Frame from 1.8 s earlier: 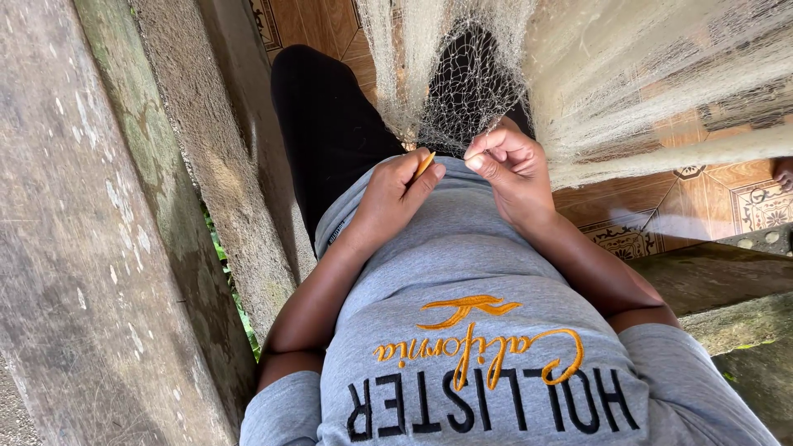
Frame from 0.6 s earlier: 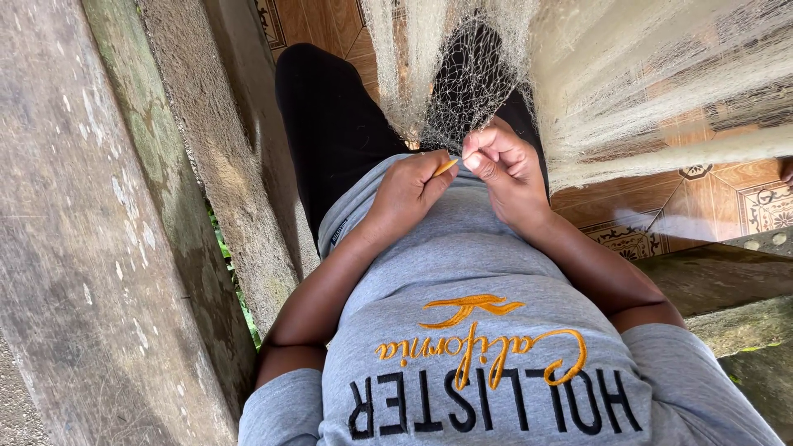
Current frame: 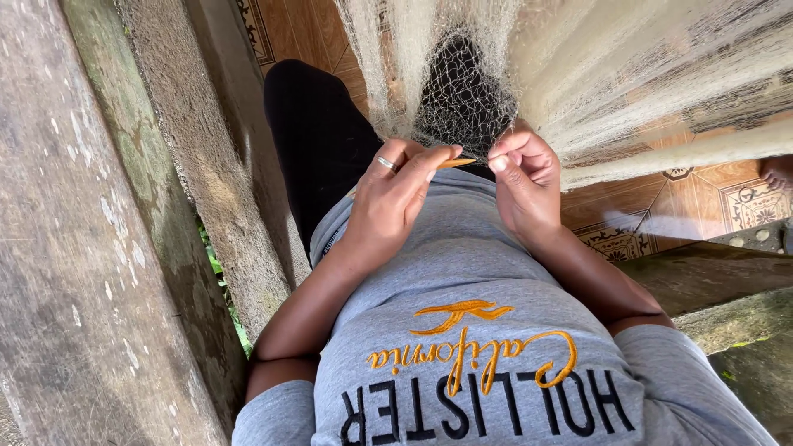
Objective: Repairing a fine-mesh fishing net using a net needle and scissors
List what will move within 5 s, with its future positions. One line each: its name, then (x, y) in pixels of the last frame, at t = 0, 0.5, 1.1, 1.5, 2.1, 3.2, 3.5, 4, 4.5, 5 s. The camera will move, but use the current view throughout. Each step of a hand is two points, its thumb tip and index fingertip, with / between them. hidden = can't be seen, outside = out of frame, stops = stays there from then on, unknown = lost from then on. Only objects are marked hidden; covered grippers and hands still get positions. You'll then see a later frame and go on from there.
orange net needle: (446, 164) (460, 163) (461, 164) (461, 167) (462, 169) (484, 173) (480, 176) (386, 303) (443, 178) (453, 183)
left hand: (429, 168)/(457, 150) (448, 166)/(462, 155) (448, 168)/(464, 159) (447, 171)/(464, 161) (446, 172)/(463, 162) (475, 174)/(495, 156) (485, 189)/(502, 187) (389, 285)/(410, 294) (442, 190)/(443, 173) (445, 192)/(451, 181)
right hand: (493, 159)/(494, 160) (490, 165)/(492, 165) (487, 167)/(490, 166) (486, 168)/(490, 167) (488, 167)/(492, 164) (472, 180)/(476, 178) (488, 175)/(486, 167) (478, 162)/(480, 161) (480, 163)/(478, 164) (476, 168)/(474, 169)

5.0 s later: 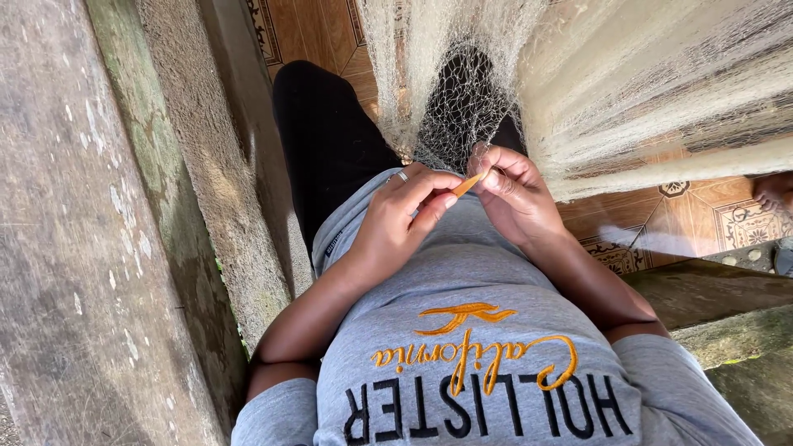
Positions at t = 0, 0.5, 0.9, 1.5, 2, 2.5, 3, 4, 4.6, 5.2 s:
orange net needle: (463, 187) (471, 188) (428, 241) (431, 191) (415, 170) (430, 173) (447, 169) (465, 175) (481, 172) (423, 252)
left hand: (455, 195)/(462, 185) (463, 195)/(470, 158) (413, 269)/(442, 267) (452, 199)/(439, 191) (433, 172)/(414, 187) (443, 173)/(426, 188) (440, 176)/(450, 155) (460, 182)/(461, 171) (490, 185)/(504, 179) (425, 254)/(440, 250)
right hand: (485, 174)/(482, 175) (480, 179)/(479, 180) (484, 173)/(483, 175) (475, 178)/(476, 177) (465, 168)/(467, 163) (468, 157)/(464, 158) (482, 166)/(487, 161) (474, 174)/(479, 170) (477, 167)/(479, 163) (480, 163)/(482, 162)

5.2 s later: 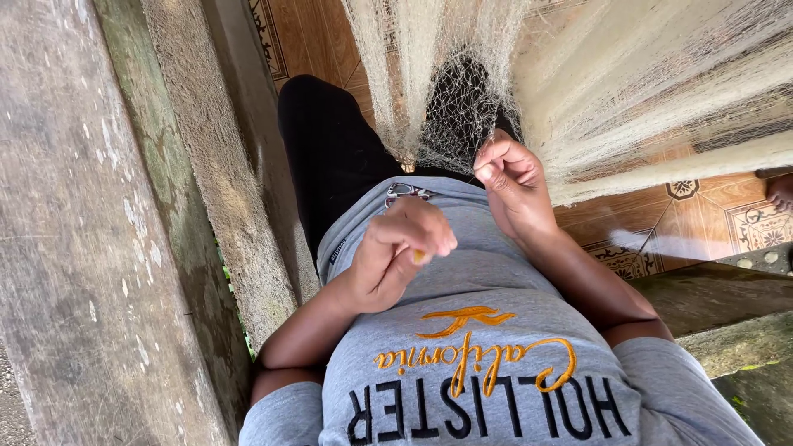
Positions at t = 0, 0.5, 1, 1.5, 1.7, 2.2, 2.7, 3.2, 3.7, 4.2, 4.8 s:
orange net needle: (419, 255) (415, 203) (414, 246) (445, 177) (447, 176) (453, 180) (450, 189) (363, 268) (409, 195) (402, 179) (415, 180)
left hand: (421, 257)/(436, 252) (392, 221)/(392, 219) (411, 223)/(422, 224) (429, 180)/(439, 168) (431, 180)/(442, 168) (441, 182)/(452, 174) (485, 201)/(498, 194) (354, 307)/(399, 283) (434, 198)/(411, 203) (421, 179)/(401, 195) (427, 180)/(413, 194)
right hand: (478, 168)/(479, 168) (472, 174)/(473, 171) (471, 168)/(471, 166) (472, 170)/(472, 171) (472, 170)/(472, 170) (471, 176)/(470, 176) (470, 175)/(469, 171) (471, 171)/(469, 170) (463, 168)/(464, 166) (454, 167)/(457, 163) (439, 176)/(441, 159)

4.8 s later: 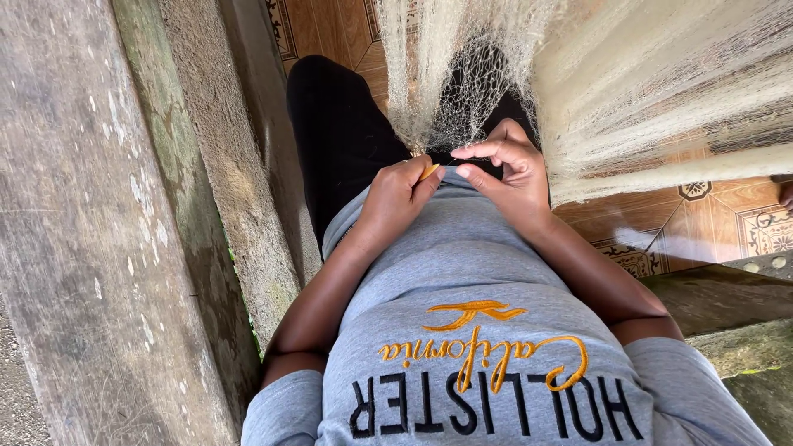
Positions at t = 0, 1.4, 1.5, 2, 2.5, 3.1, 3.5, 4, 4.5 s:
orange net needle: (429, 171) (383, 171) (383, 168) (401, 167) (412, 155) (375, 125) (377, 159) (406, 155) (419, 155)
left hand: (442, 172)/(426, 185) (416, 166)/(419, 198) (414, 161)/(416, 192) (429, 160)/(440, 185) (434, 146)/(426, 173) (396, 116)/(408, 118) (396, 140)/(415, 142) (434, 152)/(455, 152) (446, 155)/(466, 150)
right hand: (455, 169)/(459, 151) (460, 158)/(462, 151) (460, 156)/(464, 151) (459, 157)/(465, 152) (451, 143)/(455, 139) (469, 131)/(457, 124) (491, 127)/(479, 125) (489, 170)/(487, 152) (490, 177)/(487, 174)

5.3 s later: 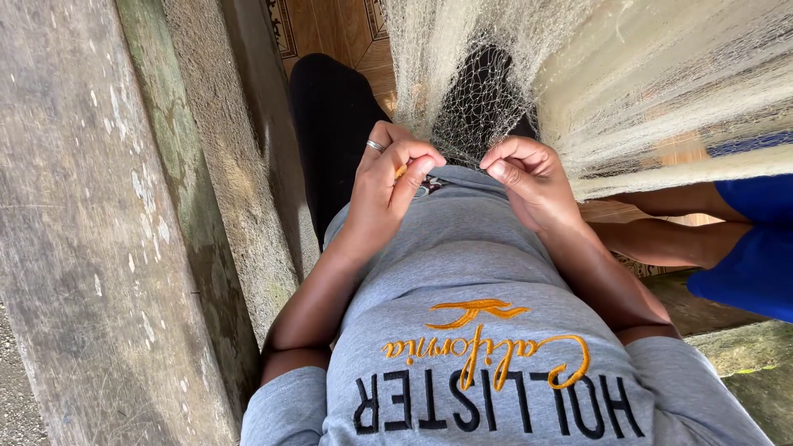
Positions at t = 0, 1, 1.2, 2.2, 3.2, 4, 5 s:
orange net needle: (400, 172) (443, 216) (411, 200) (365, 170) (364, 165) (375, 173) (423, 216)
left hand: (430, 161)/(441, 158) (471, 212)/(476, 210) (448, 199)/(457, 198) (382, 160)/(400, 175) (372, 148)/(388, 163) (390, 162)/(406, 178) (473, 222)/(472, 221)
right hand: (491, 166)/(487, 163) (506, 162)/(487, 152) (506, 163)/(487, 143) (498, 161)/(481, 138) (498, 158)/(484, 143) (506, 153)/(488, 133) (508, 159)/(507, 148)

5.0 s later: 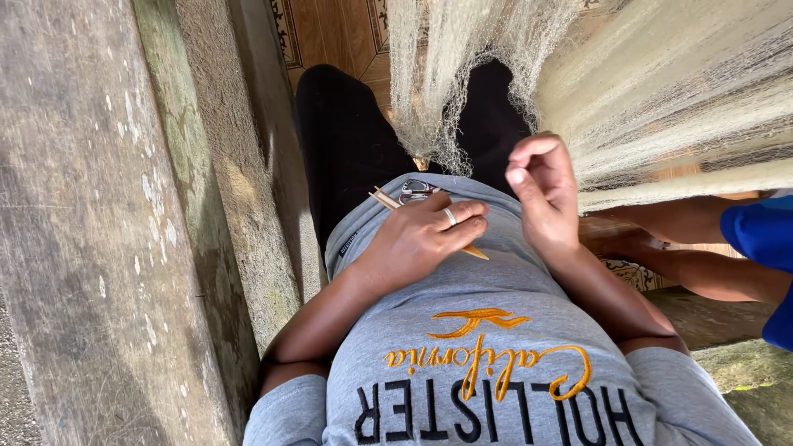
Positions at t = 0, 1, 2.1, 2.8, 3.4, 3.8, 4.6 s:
orange net needle: (428, 223) (404, 220) (434, 179) (436, 181) (438, 184) (418, 181) (494, 206)
white fine-mesh fishing net: (535, 79) (536, 82) (540, 89) (537, 91) (535, 96) (534, 95) (525, 99)
left hand: (477, 229)/(475, 228) (454, 215)/(462, 193) (473, 168)/(480, 159) (474, 169)/(479, 172) (475, 177)/(488, 177) (408, 165)/(420, 158) (455, 202)/(453, 188)
right hand: (512, 169)/(511, 158) (506, 157)/(505, 157) (489, 171)/(484, 162) (486, 175)/(486, 167) (485, 175)/(488, 169) (488, 159)/(487, 155) (504, 158)/(504, 156)

